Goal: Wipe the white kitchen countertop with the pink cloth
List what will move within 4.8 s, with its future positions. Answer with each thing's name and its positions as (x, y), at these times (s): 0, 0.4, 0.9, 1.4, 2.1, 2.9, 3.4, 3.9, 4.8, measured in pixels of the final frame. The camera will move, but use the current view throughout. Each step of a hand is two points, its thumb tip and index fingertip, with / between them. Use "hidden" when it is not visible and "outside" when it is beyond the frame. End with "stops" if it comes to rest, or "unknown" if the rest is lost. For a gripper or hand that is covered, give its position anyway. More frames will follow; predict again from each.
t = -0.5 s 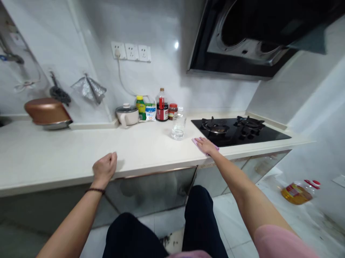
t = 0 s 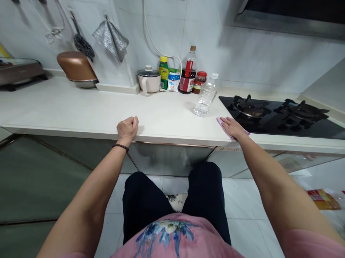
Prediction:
pink cloth: (231, 128) (230, 128) (216, 131) (218, 131) (222, 122) (222, 122) (223, 123) (188, 121) (193, 105)
clear plastic water bottle: (206, 97) (206, 97) (206, 97) (196, 93) (183, 88) (184, 99) (170, 92) (158, 87) (153, 91)
right hand: (222, 122)/(221, 118) (222, 122)/(221, 118) (207, 127)/(205, 122) (212, 126)/(208, 122) (216, 118)/(214, 115) (217, 117)/(214, 114) (217, 117)/(214, 114) (182, 120)/(178, 116) unknown

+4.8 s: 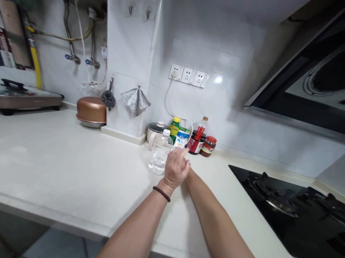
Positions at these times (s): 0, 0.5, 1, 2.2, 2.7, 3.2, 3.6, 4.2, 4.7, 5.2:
pink cloth: (203, 175) (204, 164) hidden hidden hidden (186, 169) (235, 191) (205, 194) (228, 220) (263, 235)
left hand: (187, 161)/(186, 151) (192, 170)/(186, 179) (198, 174)/(192, 182) (196, 173)/(192, 180) (201, 174)/(198, 178) (190, 171)/(187, 177) (191, 169)/(187, 176) (196, 169)/(192, 176) (187, 170)/(182, 180) (190, 169)/(186, 178)

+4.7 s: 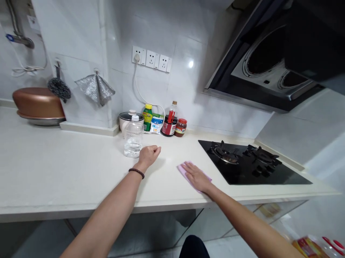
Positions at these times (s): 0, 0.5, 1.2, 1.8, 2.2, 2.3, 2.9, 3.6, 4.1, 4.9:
pink cloth: (192, 176) (215, 180) (159, 185) (216, 188) (206, 164) (204, 160) (192, 142) (162, 145) (152, 147) (199, 154)
left hand: (159, 148)/(155, 157) (161, 147)/(159, 155) (160, 149)/(155, 157) (166, 152)/(159, 158) (179, 164)/(172, 170) (180, 166)/(173, 172) (181, 173)/(176, 176) (183, 163)/(178, 168) (176, 158)/(172, 164) (174, 155)/(171, 161)
right hand: (186, 174)/(182, 166) (206, 174)/(204, 167) (149, 187)/(145, 175) (208, 184)/(204, 174) (200, 160)/(198, 155) (198, 157)/(196, 153) (188, 140)/(186, 139) (156, 142)/(156, 139) (142, 143)/(140, 140) (196, 152)/(195, 149)

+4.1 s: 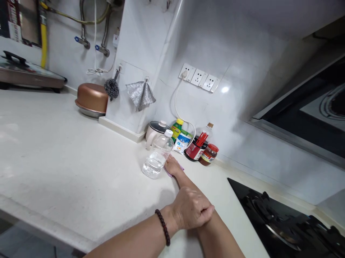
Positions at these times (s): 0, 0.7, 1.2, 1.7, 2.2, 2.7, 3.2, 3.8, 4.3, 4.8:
pink cloth: (172, 169) (231, 201) (218, 201) (202, 202) (243, 231) (177, 226) outside outside (167, 245) outside
left hand: (210, 207)/(201, 214) (208, 201)/(201, 209) unknown
right hand: (163, 160)/(162, 155) (227, 197)/(224, 191) unknown

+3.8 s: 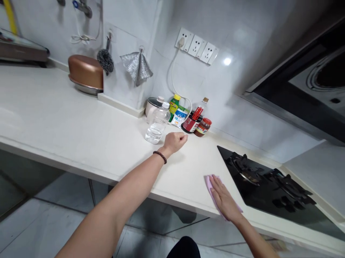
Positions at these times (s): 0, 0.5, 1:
pink cloth: (220, 196) (169, 180) (216, 189)
right hand: (211, 190)/(209, 178) (153, 177)/(150, 166) (208, 183)/(206, 172)

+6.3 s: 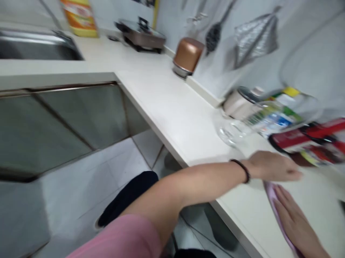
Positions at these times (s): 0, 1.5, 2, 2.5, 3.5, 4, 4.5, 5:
pink cloth: (282, 216) (251, 158) (251, 148) (333, 227) (254, 205) outside outside outside
left hand: (302, 178)/(291, 180) (344, 218)/(322, 211) (322, 194)/(300, 190) (306, 172)/(289, 176) (285, 161)/(265, 163) (285, 163)/(265, 163) (293, 171)/(269, 168) (313, 211)/(285, 196)
right hand: (278, 206)/(270, 189) (246, 148)/(244, 141) (247, 138)/(243, 132) (330, 215)/(321, 206) (242, 193)/(240, 175) outside outside (343, 254)/(340, 240)

